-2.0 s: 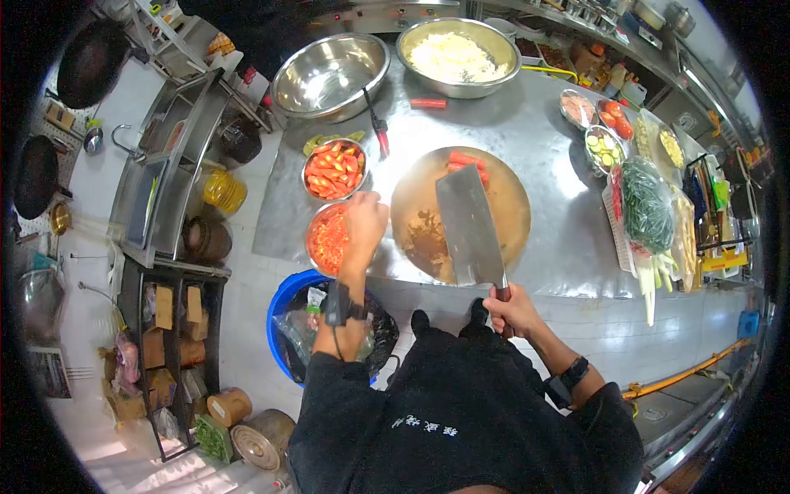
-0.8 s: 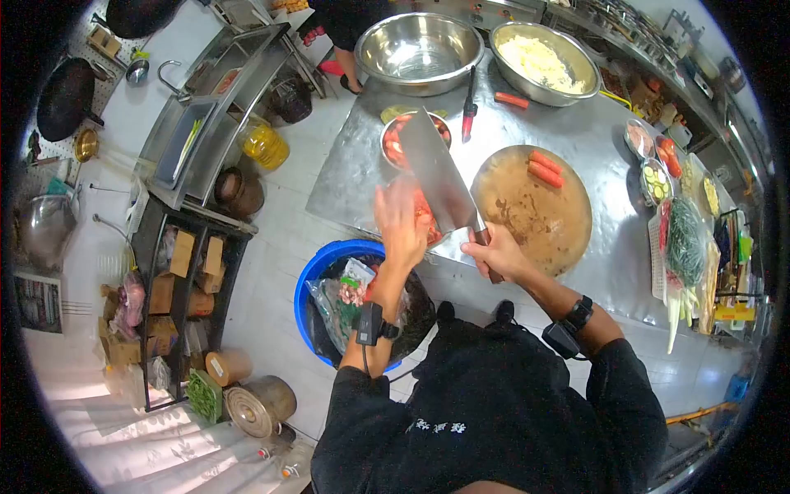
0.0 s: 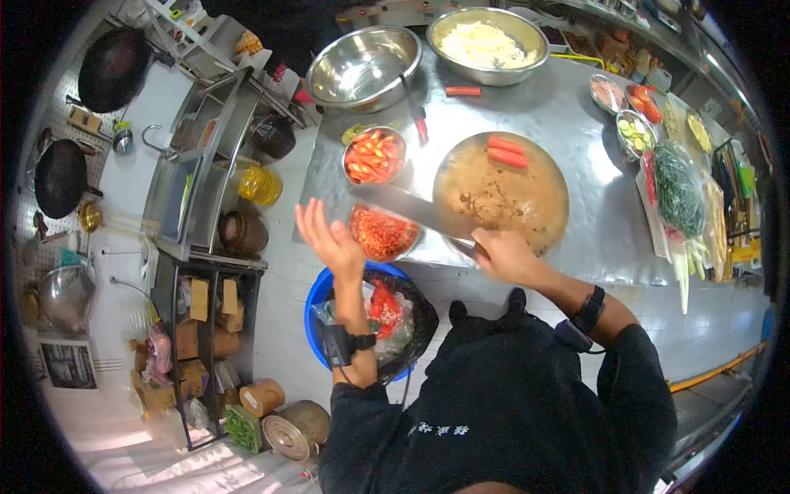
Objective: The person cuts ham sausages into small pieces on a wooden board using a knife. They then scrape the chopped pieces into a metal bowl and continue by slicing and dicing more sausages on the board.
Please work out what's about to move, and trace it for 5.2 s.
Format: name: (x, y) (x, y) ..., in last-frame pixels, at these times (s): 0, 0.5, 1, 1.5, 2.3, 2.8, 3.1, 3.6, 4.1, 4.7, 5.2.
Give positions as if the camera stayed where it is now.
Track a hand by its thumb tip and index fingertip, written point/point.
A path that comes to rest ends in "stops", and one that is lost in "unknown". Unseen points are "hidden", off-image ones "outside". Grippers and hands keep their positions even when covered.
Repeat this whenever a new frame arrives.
steel cleaver: (417, 211) (418, 247) (467, 250) (566, 225) (578, 217) (573, 221) (578, 216) (579, 215) (574, 218) (537, 214) (531, 227)
orange-red sausage piece: (463, 91) (463, 91) (463, 91) (463, 91) (463, 91) (465, 94) hidden hidden hidden (489, 159) (489, 159)
orange-red sausage piece: (506, 146) (506, 146) (506, 146) (506, 146) (506, 146) (506, 146) (506, 146) (507, 191) (494, 178) (479, 165) (479, 165)
orange-red sausage piece: (507, 158) (507, 158) (507, 158) (507, 158) (507, 158) (507, 158) (507, 158) (503, 160) (499, 162) (501, 207) (505, 214)
left hand: (341, 218)/(322, 201) (396, 229)/(368, 192) (369, 208)/(359, 205) (506, 174)/(515, 151) (472, 119)/(468, 104) (465, 100)/(465, 94) (503, 154)/(511, 141) (519, 206)/(508, 187) (500, 180)/(496, 159) (503, 223)/(493, 195) (497, 226)/(499, 216)
right hand: (477, 254)/(480, 246) (480, 257)/(482, 247) (534, 285)/(531, 276) (578, 289)/(582, 293) (597, 275)/(601, 279) (591, 276)/(596, 280) (601, 271)/(605, 276) (602, 272)/(607, 275) (588, 280)/(591, 283) (575, 280)/(585, 280) (574, 274)/(565, 264)

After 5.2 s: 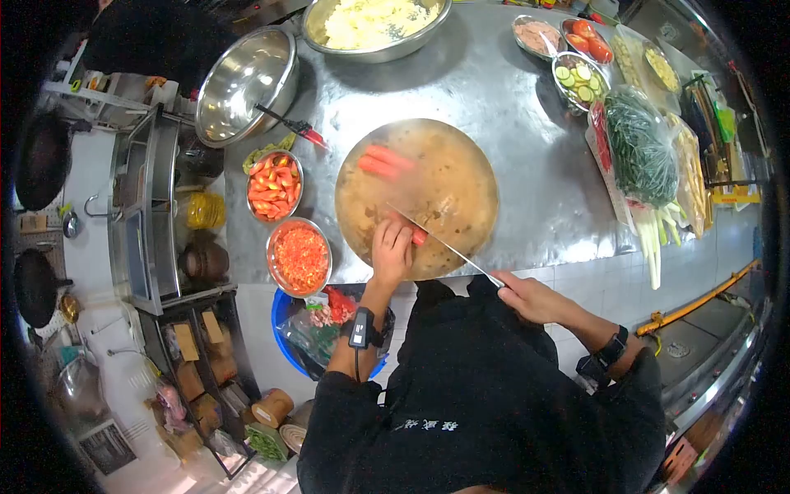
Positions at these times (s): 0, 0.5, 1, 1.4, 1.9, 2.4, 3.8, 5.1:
steel cleaver: (442, 243) (436, 243) (406, 223) (415, 227) (436, 242) (404, 222) (421, 233) (405, 223)
orange-red sausage piece: (410, 232) (403, 219) (406, 215) (415, 226) (419, 217) (413, 209) stops
right hand: (499, 293)/(491, 277) (509, 298)/(504, 282) (463, 268)/(462, 259) (473, 271)/(470, 268) (492, 291)/(493, 286) (458, 268)/(463, 262) (476, 280)/(478, 275) (449, 268)/(457, 265)

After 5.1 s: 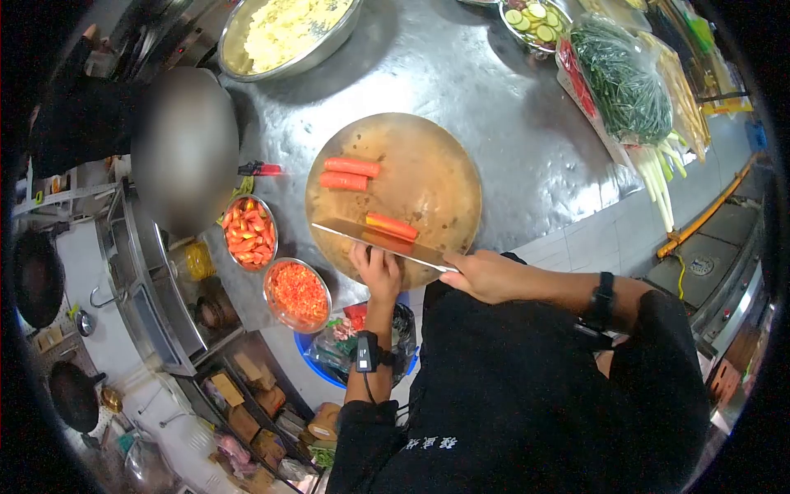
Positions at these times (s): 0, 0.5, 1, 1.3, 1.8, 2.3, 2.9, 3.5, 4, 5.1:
steel cleaver: (384, 242) (402, 260) (378, 244) (374, 243) (411, 253) (387, 238) (392, 244) (366, 249) (411, 251) (397, 249)
right hand: (443, 279)/(451, 269) (482, 301)/(481, 285) (439, 275)/(446, 263) (442, 275)/(445, 268) (486, 291)/(481, 283) (453, 271)/(457, 268) (461, 280)/(460, 275) (431, 280)/(447, 285) (477, 286)/(488, 285) (466, 284)/(472, 282)

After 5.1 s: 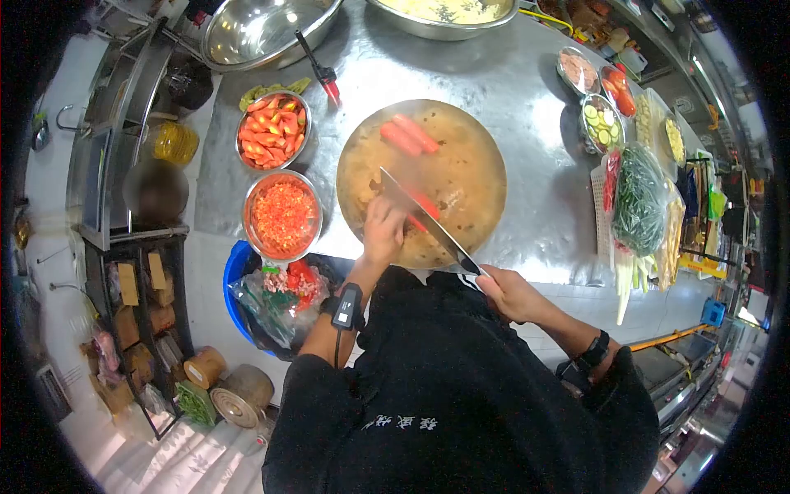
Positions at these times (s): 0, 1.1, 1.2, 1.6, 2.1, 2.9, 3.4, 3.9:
steel cleaver: (428, 221) (437, 224) (438, 222) (416, 205) (435, 217) (494, 250) (476, 229) (448, 228)
left hand: (403, 215)/(403, 209) (406, 216)/(405, 209) (405, 215)/(406, 208) (406, 215)/(407, 210) (405, 217)/(404, 205) (435, 225)/(434, 192) (405, 222)/(415, 203) (408, 220)/(415, 201)
right hand: (479, 278)/(475, 281) (488, 278)/(486, 291) (487, 275)/(486, 288) (459, 261)/(458, 267) (475, 286)/(475, 264) (509, 292)/(505, 278) (508, 293)/(500, 282) (491, 286)/(491, 272)

